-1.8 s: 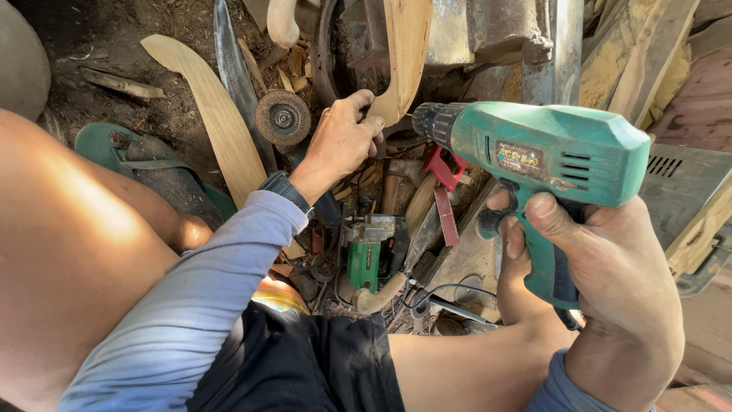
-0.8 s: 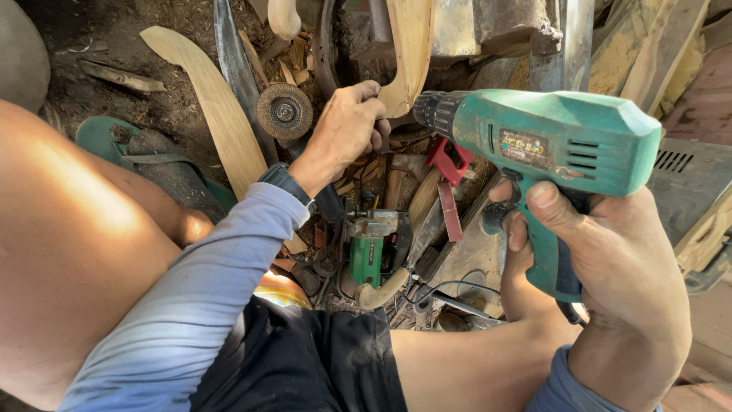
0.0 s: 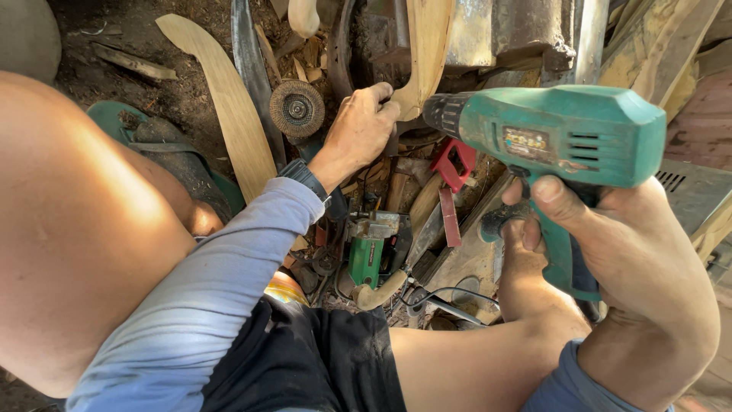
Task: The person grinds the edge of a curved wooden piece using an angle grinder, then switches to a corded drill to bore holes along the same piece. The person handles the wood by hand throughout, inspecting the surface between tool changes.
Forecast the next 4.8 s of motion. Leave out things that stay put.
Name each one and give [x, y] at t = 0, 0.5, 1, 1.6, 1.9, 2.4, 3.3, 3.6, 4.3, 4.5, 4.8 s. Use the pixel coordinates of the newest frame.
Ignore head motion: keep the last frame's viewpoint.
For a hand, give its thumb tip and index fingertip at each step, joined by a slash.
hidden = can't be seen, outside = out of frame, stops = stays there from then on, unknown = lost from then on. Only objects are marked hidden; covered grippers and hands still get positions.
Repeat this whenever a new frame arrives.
teal corded drill: [552, 140] [557, 148] [562, 145] [541, 140] [546, 137] [519, 137] [550, 137] [536, 138] [527, 133] [522, 131] [518, 134]
hollowed wooden sheath half: [428, 37] [426, 42] [429, 45] [433, 17] [431, 20] [426, 23] [425, 17] [426, 21] stops
right hand: [533, 181]/[526, 149] [539, 190]/[532, 154] [541, 185]/[536, 149] [522, 188]/[521, 153] [526, 183]/[518, 155] [496, 177]/[498, 147] [532, 183]/[526, 145] [521, 183]/[515, 147] [504, 177]/[498, 155] [499, 176]/[495, 155] [496, 181]/[495, 155]

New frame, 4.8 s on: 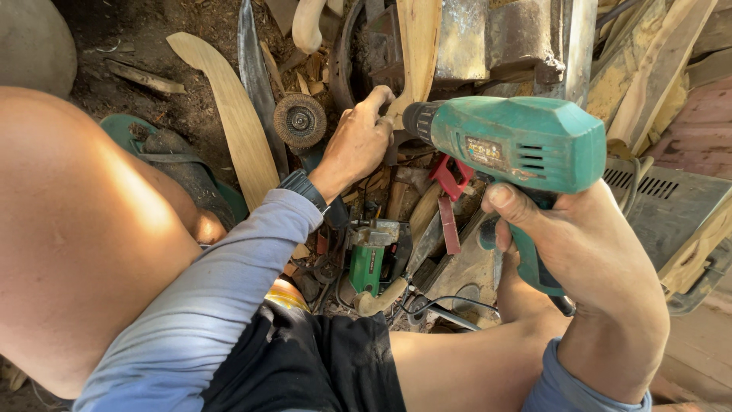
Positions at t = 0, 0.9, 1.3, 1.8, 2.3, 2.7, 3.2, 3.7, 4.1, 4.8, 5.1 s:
teal corded drill: [509, 144] [496, 139] [561, 150] [643, 182] outside [539, 373] [493, 334] [521, 342] [522, 338] [527, 325] [527, 325]
hollowed wooden sheath half: [419, 38] [421, 38] [437, 39] outside outside outside outside outside outside [546, 70] [456, 48]
left hand: [388, 118]/[393, 105] [391, 120]/[393, 99] [384, 120]/[394, 99] [369, 142]/[364, 132] [672, 354]/[672, 311] outside outside/[678, 406] outside/[693, 397] outside outside outside
right hand: [489, 189]/[488, 164] [477, 180]/[476, 155] [549, 198]/[534, 155] [622, 217]/outside [720, 403]/outside [549, 388]/[550, 370] [508, 337]/[500, 316] [537, 336]/[525, 312] [571, 346]/[575, 326] [513, 207]/[521, 191] [314, 221]/[318, 211]

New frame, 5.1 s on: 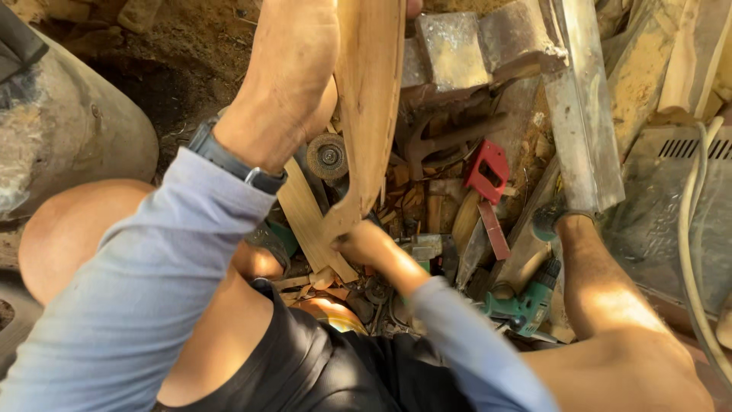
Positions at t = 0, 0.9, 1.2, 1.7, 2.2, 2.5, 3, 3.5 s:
hollowed wooden sheath half: [371, 74] outside outside [421, 60] outside outside [479, 102] [506, 102]
flat curved wooden sheath half: [300, 206] [411, 180] outside outside [488, 120] [488, 113] [504, 82] [538, 80]
left hand: outside outside outside outside [485, 46]/[472, 15] [509, 111]/[497, 37] [509, 153]/[481, 33] [551, 148]/[530, 30]
right hand: [327, 247]/[332, 238] [509, 197]/[510, 187] [581, 135]/[582, 100] [615, 24]/[653, 3] outside [610, 10]/outside [503, 98]/outside [575, 87]/outside

